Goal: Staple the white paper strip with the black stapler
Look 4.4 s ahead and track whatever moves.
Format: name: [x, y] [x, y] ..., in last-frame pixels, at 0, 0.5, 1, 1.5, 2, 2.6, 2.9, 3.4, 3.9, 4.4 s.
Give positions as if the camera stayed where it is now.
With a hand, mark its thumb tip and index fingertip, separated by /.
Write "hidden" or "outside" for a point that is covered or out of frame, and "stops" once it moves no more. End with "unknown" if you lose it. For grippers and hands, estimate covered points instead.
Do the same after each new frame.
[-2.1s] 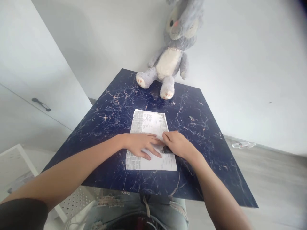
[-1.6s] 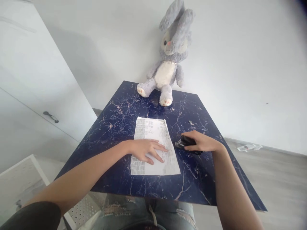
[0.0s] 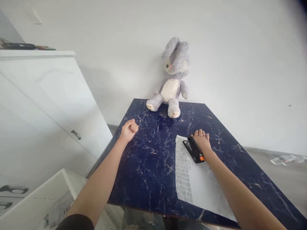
black stapler with orange tab: [194, 149] [158, 144] [138, 140] stops
white printed paper sheet: [199, 178] [159, 168] [139, 161] stops
left hand: [135, 123]/[131, 128] [124, 121]/[122, 127] [117, 117]/[118, 128] [121, 116]/[121, 128] stops
right hand: [193, 136]/[197, 132] [160, 131]/[164, 126] [142, 127]/[144, 120] [161, 129]/[159, 128] [169, 137]/[167, 138] [158, 144]/[153, 143] [158, 144]/[156, 142] [157, 149]/[154, 146] [155, 153]/[152, 154] [151, 146]/[151, 149]

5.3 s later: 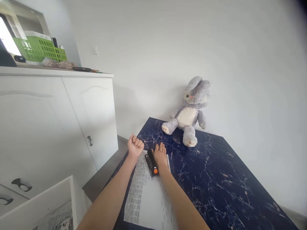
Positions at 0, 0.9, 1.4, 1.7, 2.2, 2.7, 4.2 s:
black stapler with orange tab: [152, 163] [152, 163] [152, 163] [154, 163] [177, 169] [226, 190] [226, 190]
white printed paper sheet: [150, 190] [150, 190] [150, 190] [154, 189] [182, 199] outside [238, 228]
left hand: [133, 134]/[133, 144] [136, 135]/[134, 145] [137, 135]/[134, 145] [137, 135]/[134, 145] [138, 134]/[136, 145] [146, 139]/[142, 148] [146, 138]/[142, 147]
right hand: [154, 150]/[158, 145] [155, 150]/[157, 145] [155, 150]/[157, 146] [155, 150]/[157, 144] [175, 155]/[175, 149] [218, 171]/[215, 164] [229, 178]/[223, 173]

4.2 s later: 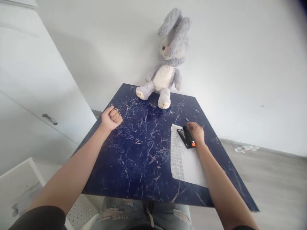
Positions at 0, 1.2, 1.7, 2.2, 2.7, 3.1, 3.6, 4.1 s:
black stapler with orange tab: [187, 137] [140, 131] [138, 133] [138, 133] [138, 133] [143, 129] [181, 140] [182, 141]
white printed paper sheet: [189, 158] [142, 155] [137, 153] [137, 153] [137, 153] [144, 150] [185, 163] [189, 164]
small strip of staples: [187, 120] [189, 120] [184, 121] [150, 114] [139, 113] [143, 113] stops
left hand: [112, 106]/[109, 117] [118, 107]/[112, 116] [115, 105]/[111, 115] stops
right hand: [190, 128]/[187, 126] [139, 140]/[141, 128] [184, 121]/[184, 117] [152, 115]/[149, 113] [140, 121]/[140, 113] [146, 121]/[144, 114] [177, 129]/[175, 122] [162, 117]/[159, 118]

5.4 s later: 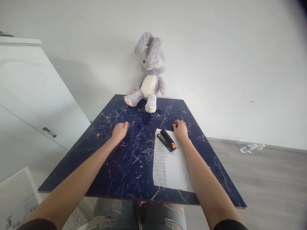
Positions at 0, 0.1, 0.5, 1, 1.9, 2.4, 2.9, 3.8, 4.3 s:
left hand: [128, 123]/[125, 132] [146, 131]/[143, 137] [161, 142]/[159, 130] [156, 142]/[157, 134] [142, 141]/[146, 132] [142, 140]/[146, 133] [140, 137]/[143, 138] [138, 137]/[143, 137] [137, 138]/[143, 137]

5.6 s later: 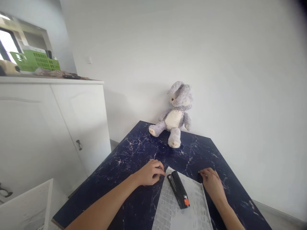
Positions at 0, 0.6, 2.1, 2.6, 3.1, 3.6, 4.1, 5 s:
black stapler with orange tab: [178, 190] [178, 190] [191, 192] [171, 180] [136, 166] [136, 166] [136, 166] [160, 181]
white printed paper sheet: [181, 208] [181, 208] outside [175, 214] [136, 193] [136, 193] [136, 193] [165, 213]
left hand: [159, 174]/[166, 176] [166, 180]/[170, 178] [162, 166]/[152, 167] [155, 154]/[148, 160] [135, 148]/[131, 153] stops
right hand: [202, 172]/[199, 174] [212, 172]/[209, 172] [193, 178]/[196, 170] [176, 170]/[179, 163] [141, 157]/[144, 151] [142, 157]/[145, 152] [142, 157]/[146, 152] [167, 169]/[166, 163]

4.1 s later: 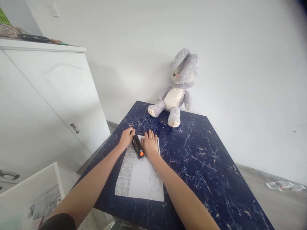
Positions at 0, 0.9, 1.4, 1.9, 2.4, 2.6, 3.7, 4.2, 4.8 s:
black stapler with orange tab: [138, 146] [163, 159] [158, 153] [158, 153] [158, 153] [158, 153] [158, 153] [158, 153] [146, 149]
white printed paper sheet: [140, 169] [167, 181] [162, 177] [162, 177] [162, 177] [162, 177] [162, 177] [162, 177] [149, 174]
left hand: [135, 130]/[131, 135] [134, 130]/[131, 135] [137, 132]/[134, 136] [149, 138]/[151, 140] [150, 139]/[152, 140] [149, 140]/[152, 141] [149, 143]/[149, 142] [147, 143]/[148, 141] [139, 132]/[141, 133]
right hand: [143, 138]/[146, 133] [167, 147]/[166, 142] [168, 148]/[167, 145] [170, 141]/[168, 137] [173, 141]/[168, 139] [172, 141]/[168, 139] [163, 146]/[159, 147] [164, 146]/[158, 144] [156, 144]/[150, 142]

